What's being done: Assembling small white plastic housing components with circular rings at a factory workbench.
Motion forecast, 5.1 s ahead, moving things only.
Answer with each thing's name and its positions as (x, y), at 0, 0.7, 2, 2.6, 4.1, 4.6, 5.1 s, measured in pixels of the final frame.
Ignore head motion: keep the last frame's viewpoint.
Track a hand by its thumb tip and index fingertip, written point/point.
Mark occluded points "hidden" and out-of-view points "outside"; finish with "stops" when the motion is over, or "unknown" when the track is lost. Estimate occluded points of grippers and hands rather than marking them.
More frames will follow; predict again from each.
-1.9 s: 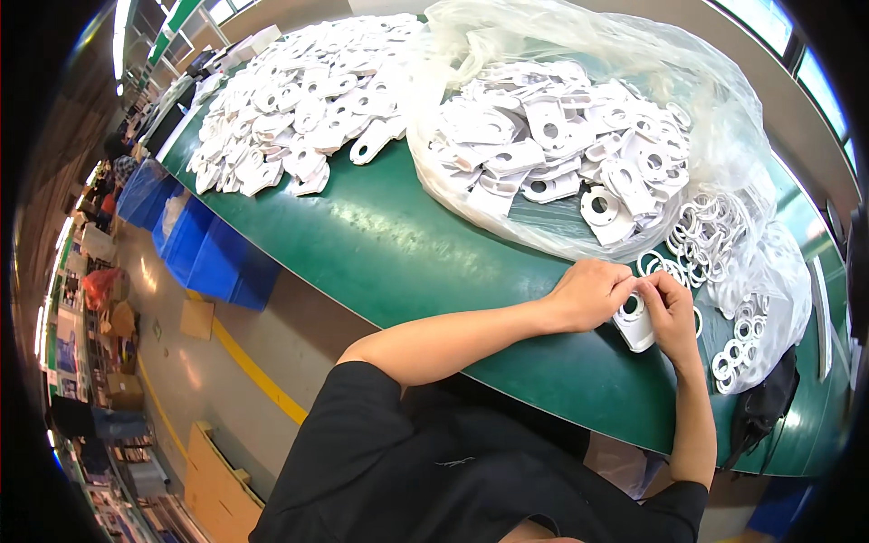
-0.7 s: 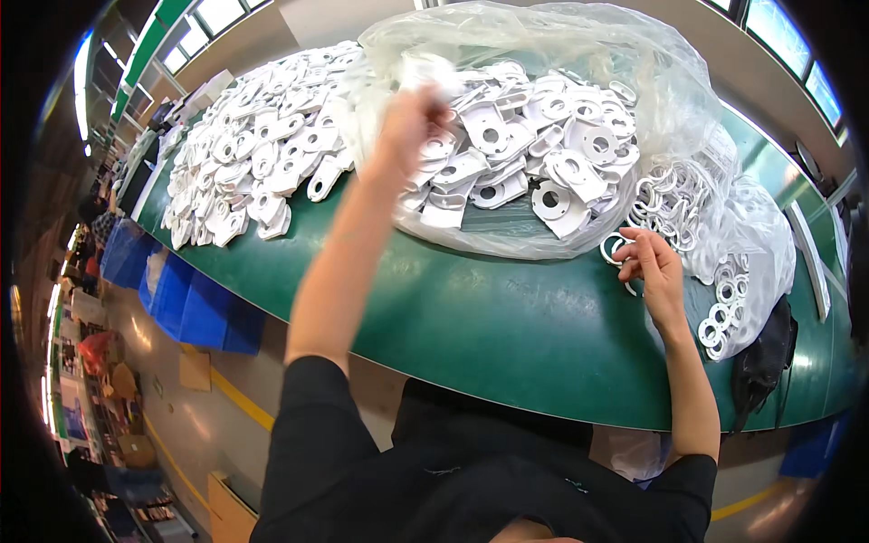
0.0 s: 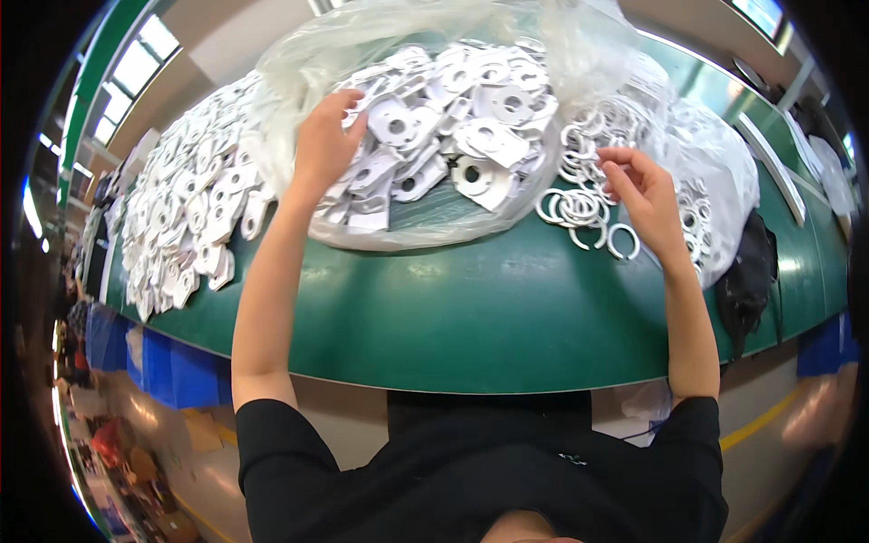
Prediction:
white plastic housing: hidden (490, 198) (533, 264) (524, 260) (532, 262) stops
white round ring: hidden hidden (641, 223) (527, 238) (530, 246) (532, 238) (538, 239)
white C-shaped ring: hidden hidden hidden (551, 206) (553, 222) (552, 220) (540, 238)
left hand: (356, 119)/(361, 95) (457, 155)/(479, 153) (515, 225)/(548, 239) (522, 244)/(538, 232) (524, 250)/(546, 236) (538, 260)/(542, 234) (534, 261)/(544, 234)
right hand: (611, 169)/(601, 158) (641, 210)/(654, 186) (652, 221)/(655, 194) (558, 219)/(559, 199) (564, 209)/(554, 200) (566, 206)/(559, 203) (549, 225)/(548, 223)

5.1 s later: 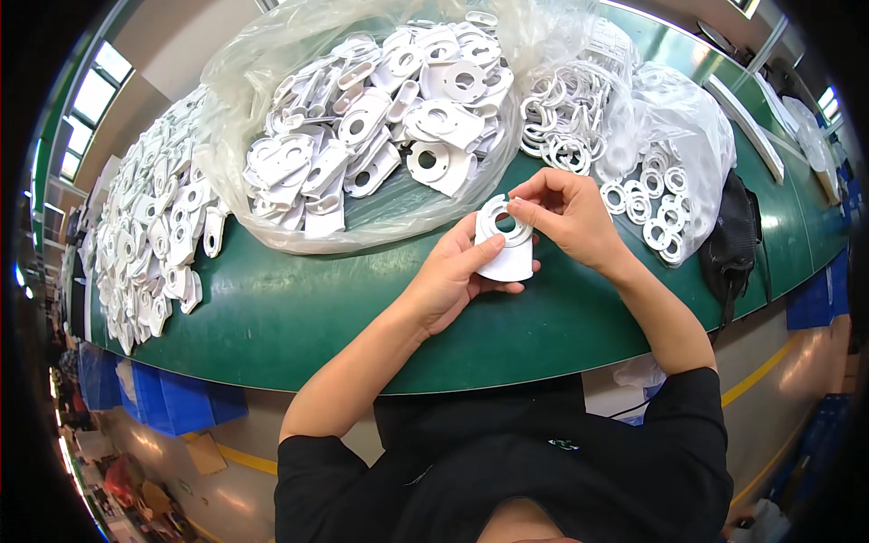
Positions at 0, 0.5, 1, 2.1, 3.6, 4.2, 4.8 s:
white plastic housing: (504, 242) (507, 257) (501, 234) (522, 225) hidden hidden hidden
white plastic housing: hidden hidden hidden hidden hidden (442, 175) (506, 248)
white round ring: (505, 221) (515, 237) (500, 214) (518, 208) hidden hidden hidden
white C-shaped ring: (506, 220) (515, 237) (500, 214) (518, 208) hidden hidden hidden
left hand: (502, 245)/(511, 215) (509, 249)/(511, 235) (483, 217)/(484, 228) (524, 246)/(497, 226) (325, 186)/(310, 187) (422, 156)/(432, 157) (472, 200)/(519, 224)
right hand: (515, 205)/(514, 203) (517, 212)/(511, 217) (523, 190)/(511, 195) (521, 195)/(529, 200) (542, 193)/(545, 191) (647, 105)/(663, 105) (632, 157)/(641, 143)

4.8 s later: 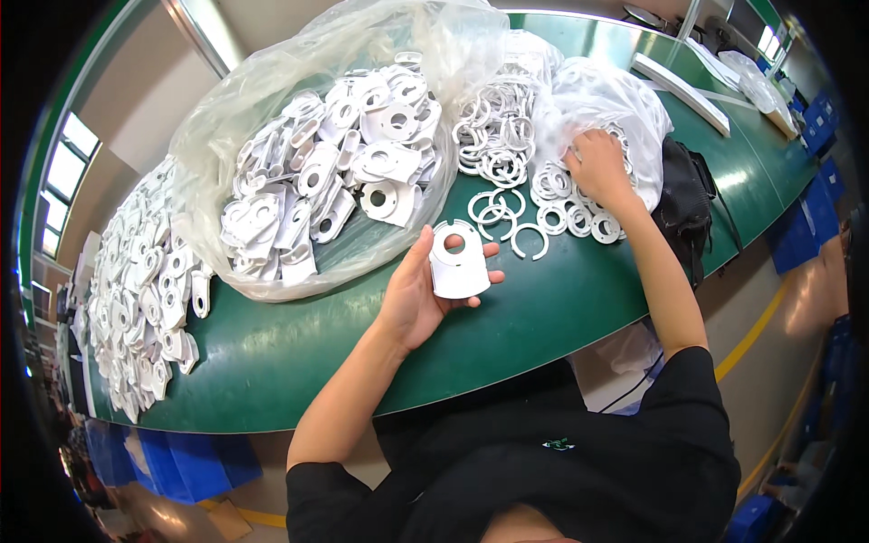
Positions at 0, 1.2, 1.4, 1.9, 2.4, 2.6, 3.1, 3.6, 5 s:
white plastic housing: (458, 261) (455, 256) (457, 257) (422, 243) (438, 245) (437, 241) (434, 243) (448, 252) (459, 262)
white round ring: hidden (501, 169) (448, 233) (416, 224) (434, 230) (434, 227) (435, 228) (453, 238) (442, 257)
white C-shaped ring: hidden hidden hidden (487, 221) (454, 178) (431, 205) (432, 224) (452, 238) (441, 257)
left hand: (419, 225)/(465, 238) (415, 222)/(470, 225) (411, 219)/(470, 222) (402, 221)/(429, 218) (440, 255)/(443, 220) (431, 257)/(443, 213) (423, 233)/(441, 211) (457, 256)/(445, 226) (424, 231)/(419, 243)
right hand: (568, 154)/(575, 138) (491, 154)/(475, 150) (434, 215)/(418, 207) (476, 168)/(466, 150) (473, 173)/(470, 166) (466, 199)/(451, 188) (477, 219)/(453, 218) (453, 210)/(446, 213) (447, 237)/(450, 239)

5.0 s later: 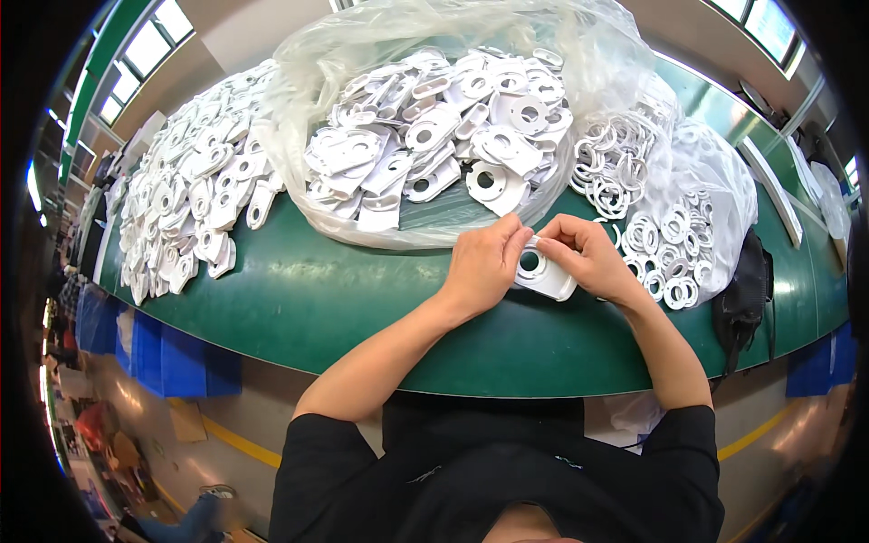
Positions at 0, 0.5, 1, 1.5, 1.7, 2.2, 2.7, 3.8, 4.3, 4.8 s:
white plastic housing: (545, 271) (556, 248) (415, 139) hidden hidden hidden hidden hidden hidden hidden
white plastic housing: (508, 148) (508, 148) (508, 148) (508, 148) (508, 148) (507, 145) (538, 257) (540, 255) (540, 263) (547, 245)
white round ring: (530, 261) (557, 234) (411, 128) hidden hidden hidden hidden hidden hidden hidden
white C-shaped ring: (530, 261) (556, 234) (410, 129) hidden hidden hidden hidden hidden hidden hidden
white round ring: hidden hidden hidden hidden hidden (632, 243) (608, 224) (544, 240) (542, 248) (550, 226)
white C-shaped ring: (582, 238) (582, 238) (582, 238) (582, 238) (582, 238) (582, 238) (582, 238) hidden (575, 202) (550, 207)
left hand: (523, 229)/(512, 239) (550, 265)/(530, 237) (402, 143)/(395, 154) (263, 103)/(254, 99) (427, 137)/(425, 115) (481, 141)/(496, 131) (524, 213)/(535, 227) (532, 233)/(556, 238) (541, 251)/(553, 249) (548, 267)/(559, 227)
right hand: (543, 244)/(542, 246) (549, 227)/(557, 225) (559, 221)/(549, 217) (595, 198)/(591, 186) (598, 211)/(600, 202) (637, 262)/(639, 247) (617, 229)/(623, 220) (572, 257)/(575, 248) (587, 203)/(579, 183) (566, 199)/(556, 189)

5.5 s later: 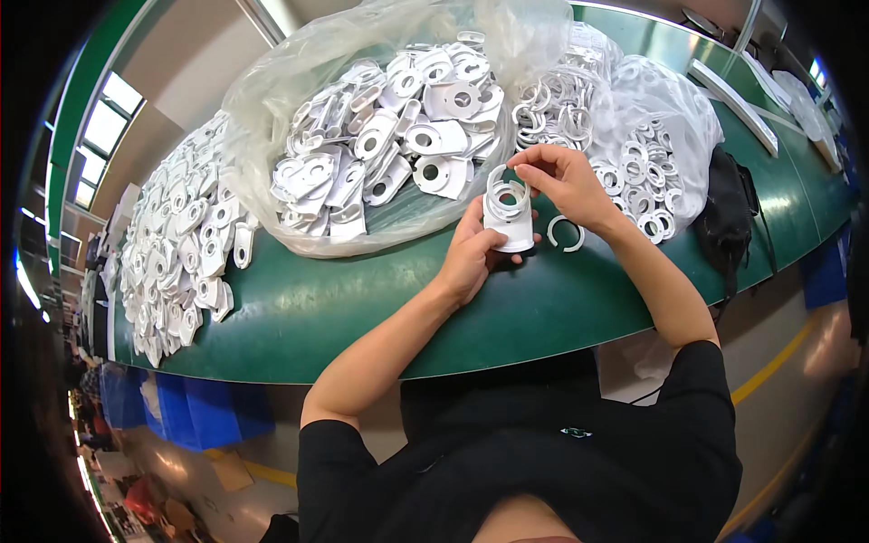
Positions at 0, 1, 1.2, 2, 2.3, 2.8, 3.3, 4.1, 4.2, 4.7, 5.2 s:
white plastic housing: (508, 219) (505, 224) (506, 225) (515, 207) (521, 216) (516, 232) (505, 217) (488, 203) (433, 164) hidden hidden
white round ring: (506, 201) (506, 209) (512, 213) (505, 191) (511, 212) (501, 225) (494, 203) (491, 190) (425, 150) hidden hidden
white C-shaped ring: (506, 186) (505, 208) (511, 213) (502, 193) (508, 213) (499, 225) (493, 203) (488, 191) (422, 151) hidden hidden
left hand: (502, 238)/(508, 193) (510, 225)/(511, 197) (510, 226)/(506, 202) (498, 203)/(498, 201) (490, 198)/(503, 206) (488, 207)/(485, 222) (491, 201)/(489, 203) (473, 205)/(470, 185) (410, 164)/(404, 155) (229, 155)/(221, 151) (324, 166)/(317, 156)
right hand: (518, 173)/(510, 170) (511, 189)/(512, 187) (514, 193)/(511, 193) (519, 177)/(513, 182) (513, 188)/(503, 193) (505, 205)/(504, 209) (508, 187)/(504, 192) (517, 186)/(518, 192) (519, 185)/(520, 192) (530, 179)/(527, 171) (611, 183)/(615, 162)

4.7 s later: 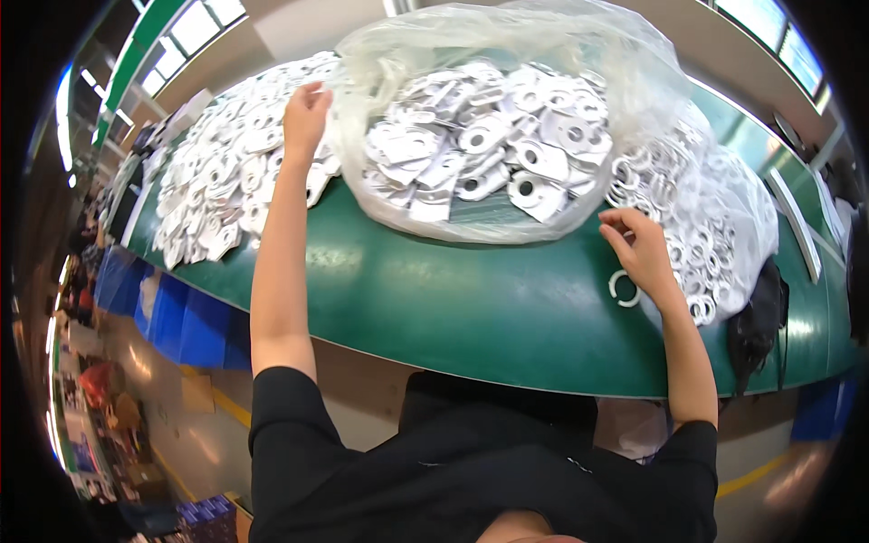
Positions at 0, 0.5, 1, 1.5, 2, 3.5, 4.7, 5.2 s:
white plastic housing: hidden (405, 131) (579, 255) (566, 257) (579, 266) (547, 266) (553, 237) (580, 241)
white round ring: hidden (666, 247) (607, 228) (570, 240) (587, 252) (556, 254) (552, 213) (582, 226)
white C-shaped ring: hidden (633, 246) (633, 246) (632, 247) (591, 251) (560, 255) (556, 214) (582, 226)
left hand: (329, 95)/(321, 89) (424, 143)/(419, 130) (560, 214)/(595, 237) (564, 226)/(576, 243) (581, 277)/(588, 247) (541, 230)/(543, 242) (533, 215)/(533, 210) (572, 258)/(563, 237)
right hand: (609, 228)/(608, 220) (673, 257)/(682, 239) (610, 233)/(618, 223) (633, 233)/(631, 225) (597, 236)/(595, 228) (567, 236)/(570, 233) (566, 222)/(563, 221) (572, 239)/(582, 229)

